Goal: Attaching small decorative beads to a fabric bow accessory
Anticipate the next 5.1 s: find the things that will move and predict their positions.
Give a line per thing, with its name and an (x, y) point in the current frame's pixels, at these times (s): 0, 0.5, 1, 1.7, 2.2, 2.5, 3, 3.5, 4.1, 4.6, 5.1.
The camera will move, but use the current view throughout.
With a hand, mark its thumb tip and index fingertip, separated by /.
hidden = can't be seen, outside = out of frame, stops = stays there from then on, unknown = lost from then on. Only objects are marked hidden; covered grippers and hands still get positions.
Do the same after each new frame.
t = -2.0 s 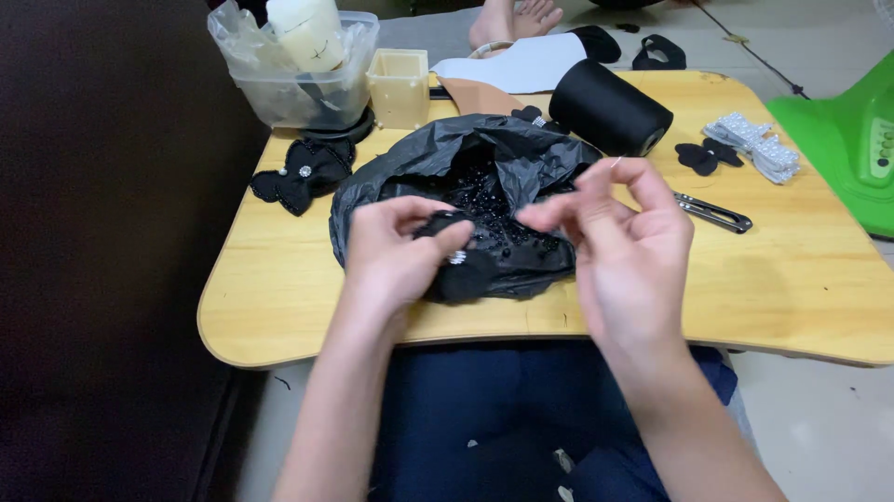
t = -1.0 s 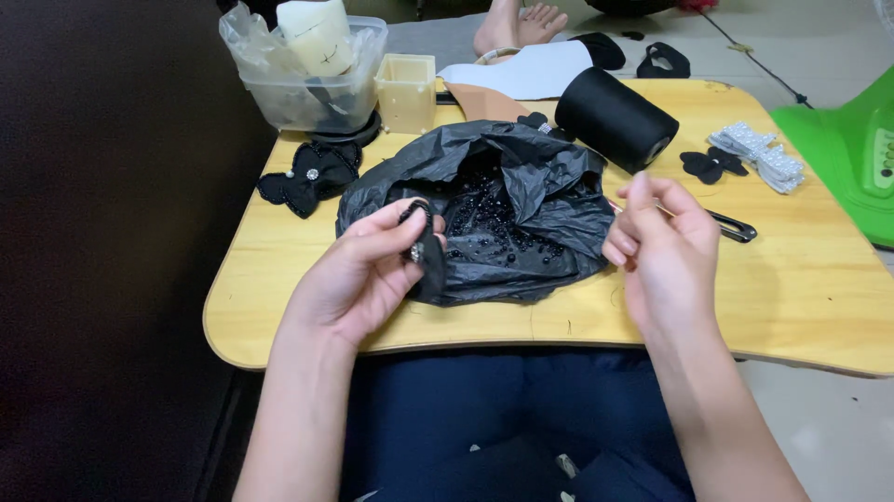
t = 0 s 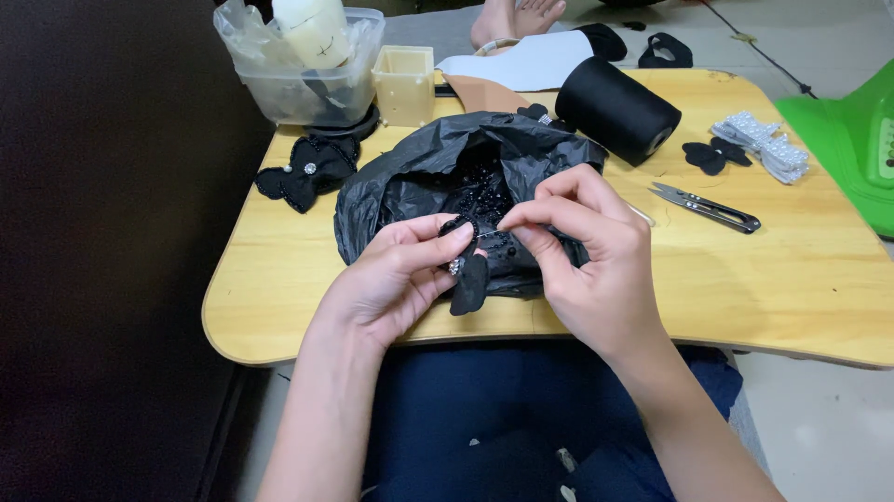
black fabric bow with rhinestone center: (464, 266) (463, 273) (458, 278) (468, 272) (477, 270) (480, 269) (482, 257) (483, 257) (476, 253) (422, 210) (452, 222)
threaded sewing needle: (492, 233) (493, 245) (494, 252) hidden hidden hidden hidden hidden hidden hidden hidden
left hand: (461, 237)/(472, 227) (468, 246)/(478, 237) (473, 250)/(475, 247) (484, 252)/(485, 244) (490, 251)/(485, 245) (488, 250)/(485, 246) (482, 232)/(474, 228) (482, 230)/(473, 224) (477, 222)/(471, 221) (439, 170)/(429, 171) (474, 199)/(471, 173)
right hand: (517, 230)/(506, 226) (517, 234)/(507, 233) (519, 247)/(502, 244) (537, 261)/(501, 250) (530, 255)/(505, 246) (527, 257)/(503, 252) (516, 242)/(500, 229) (512, 246)/(498, 235) (498, 248)/(478, 221) (528, 214)/(523, 200) (478, 233)/(478, 229)

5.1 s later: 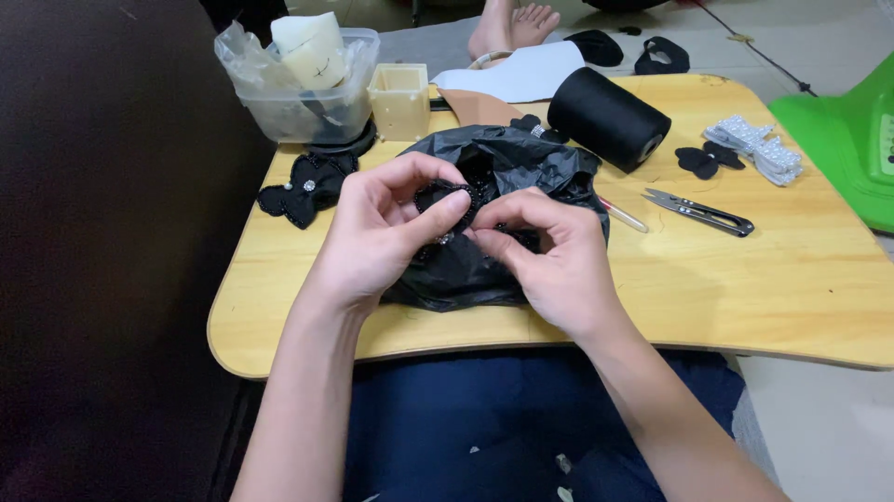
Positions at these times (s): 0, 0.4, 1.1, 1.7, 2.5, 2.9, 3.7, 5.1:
black fabric bow with rhinestone center: (446, 227) (371, 196) (376, 218) (449, 234) (497, 238) (501, 240) (439, 248) (466, 238)
left hand: (467, 204)/(463, 179) (363, 161)/(358, 152) (354, 190)/(365, 182) (437, 195)/(430, 183) (479, 215)/(476, 200) (468, 206)/(477, 210) (424, 215)/(427, 227) (448, 209)/(452, 215)
right hand: (473, 238)/(472, 233) (581, 215)/(578, 213) (708, 179)/(696, 191) (486, 197)/(467, 191) (507, 221)/(506, 232) (509, 223)/(506, 239) (581, 197)/(623, 256) (492, 232)/(498, 234)

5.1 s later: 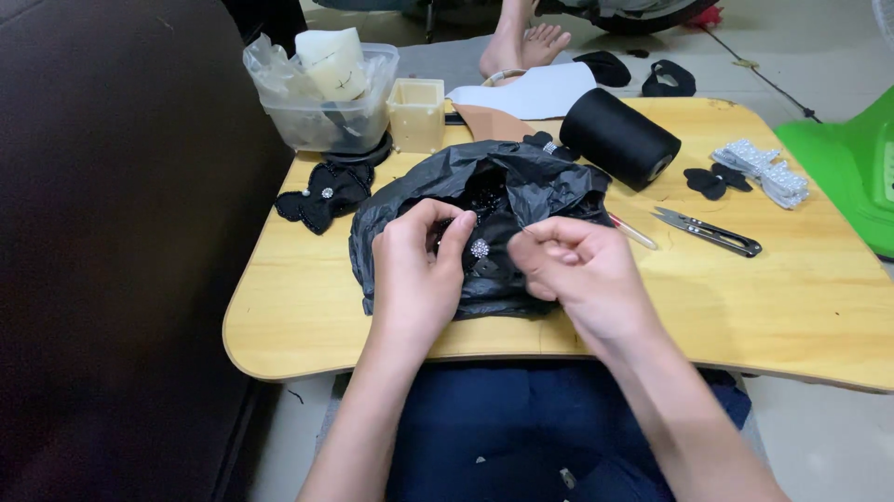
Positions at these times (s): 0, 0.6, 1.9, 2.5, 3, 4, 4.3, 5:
black fabric bow with rhinestone center: (481, 248) (504, 250) (428, 205) (368, 197) (378, 212) (463, 215) stops
threaded sewing needle: hidden hidden hidden (603, 196) (638, 192) (478, 249) stops
left hand: (464, 219)/(468, 225) (459, 215)/(476, 220) (421, 215)/(424, 211) (371, 221)/(366, 229) (370, 239)/(366, 241) (450, 231)/(457, 255) stops
right hand: (506, 243)/(511, 245) (533, 228)/(537, 242) (574, 211)/(557, 215) (599, 199)/(588, 198) (641, 197)/(629, 200) (495, 262)/(486, 253) stops

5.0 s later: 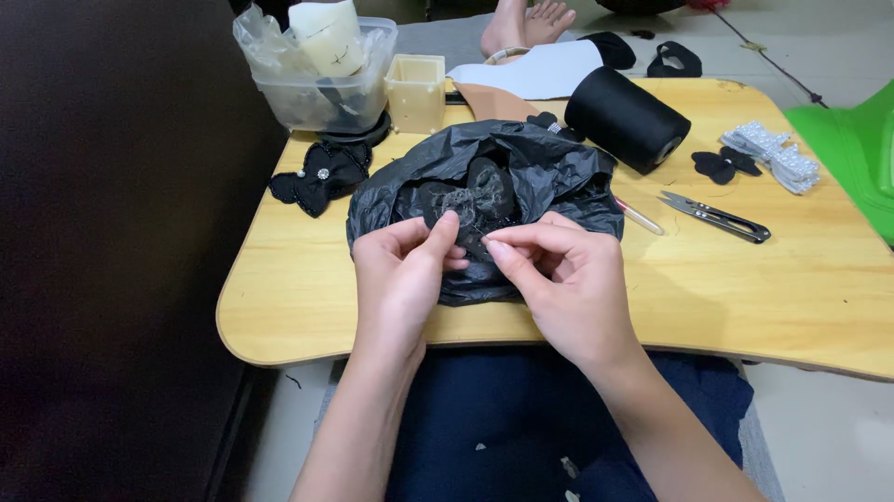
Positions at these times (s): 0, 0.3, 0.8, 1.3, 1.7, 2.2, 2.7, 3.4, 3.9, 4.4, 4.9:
black fabric bow with rhinestone center: (465, 198) (465, 199) (467, 200) (483, 205) (487, 208) (491, 219) (486, 192) (465, 181) (482, 190) (462, 188) (437, 200)
threaded sewing needle: (479, 236) (479, 237) (481, 238) (486, 234) (517, 214) (564, 185) (619, 149) (491, 215) (510, 212) (598, 188) (687, 164)
left hand: (451, 216)/(460, 245) (453, 216)/(461, 244) (454, 216)/(463, 245) (468, 226)/(473, 243) (472, 225)/(483, 242) (491, 249)/(492, 250) (469, 230)/(471, 248) (446, 216)/(460, 228) (462, 220)/(472, 222) (440, 218)/(449, 222) (413, 229)/(422, 239)
right hand: (492, 249)/(485, 237) (492, 248)/(484, 237) (492, 249)/(486, 239) (493, 243)/(504, 228) (488, 237)/(504, 216) (509, 226)/(508, 218) (606, 169)/(606, 168) (501, 233)/(492, 236) (520, 221)/(495, 214) (572, 196)/(557, 195) (694, 167)/(683, 166)

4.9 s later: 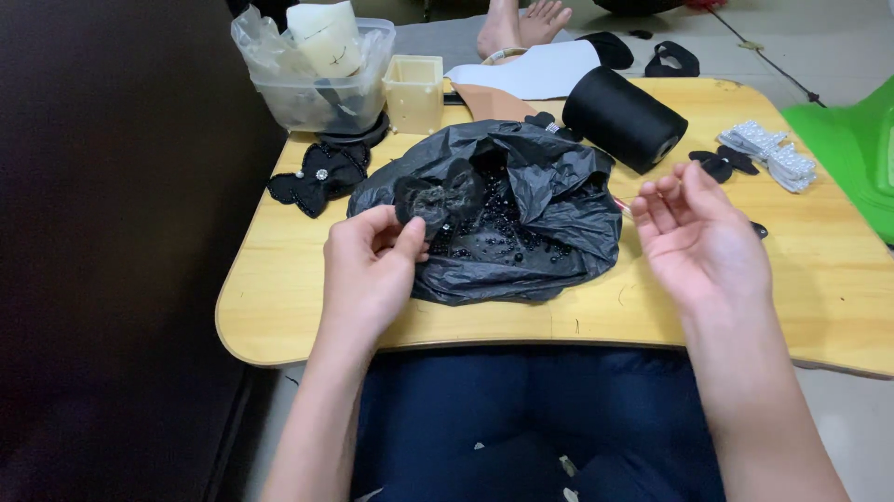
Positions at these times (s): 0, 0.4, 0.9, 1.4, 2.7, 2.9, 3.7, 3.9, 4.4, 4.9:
black fabric bow with rhinestone center: (439, 199) (433, 205) (429, 205) (434, 209) (444, 204) (455, 203) (468, 208) stops
threaded sewing needle: (687, 165) (694, 169) (684, 177) (678, 181) hidden hidden (487, 238) stops
left hand: (415, 229)/(424, 239) (408, 234)/(411, 255) (403, 231)/(398, 256) (403, 235)/(397, 247) (419, 233)/(418, 256) (434, 228)/(436, 256) (442, 233)/(451, 241) stops
right hand: (695, 167)/(684, 166) (702, 172)/(694, 170) (696, 178)/(692, 171) (698, 177)/(690, 175) (642, 187)/(633, 181) (553, 212)/(543, 205) (500, 245)/(491, 244) stops

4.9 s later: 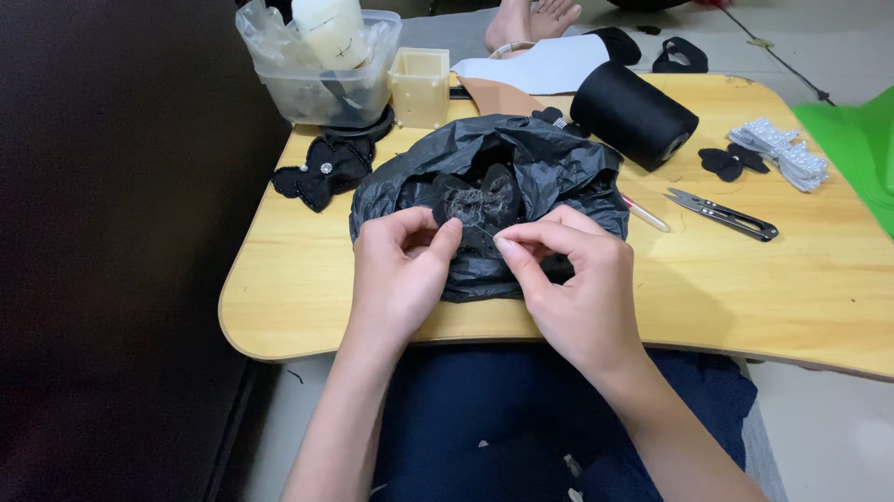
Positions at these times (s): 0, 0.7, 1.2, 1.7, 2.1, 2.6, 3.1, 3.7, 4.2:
left hand: (447, 230)/(455, 240) (451, 230)/(459, 241) (449, 230)/(459, 237) (448, 229)/(458, 237) (447, 231)/(457, 238) (452, 230)/(460, 239) (465, 233)/(466, 242) stops

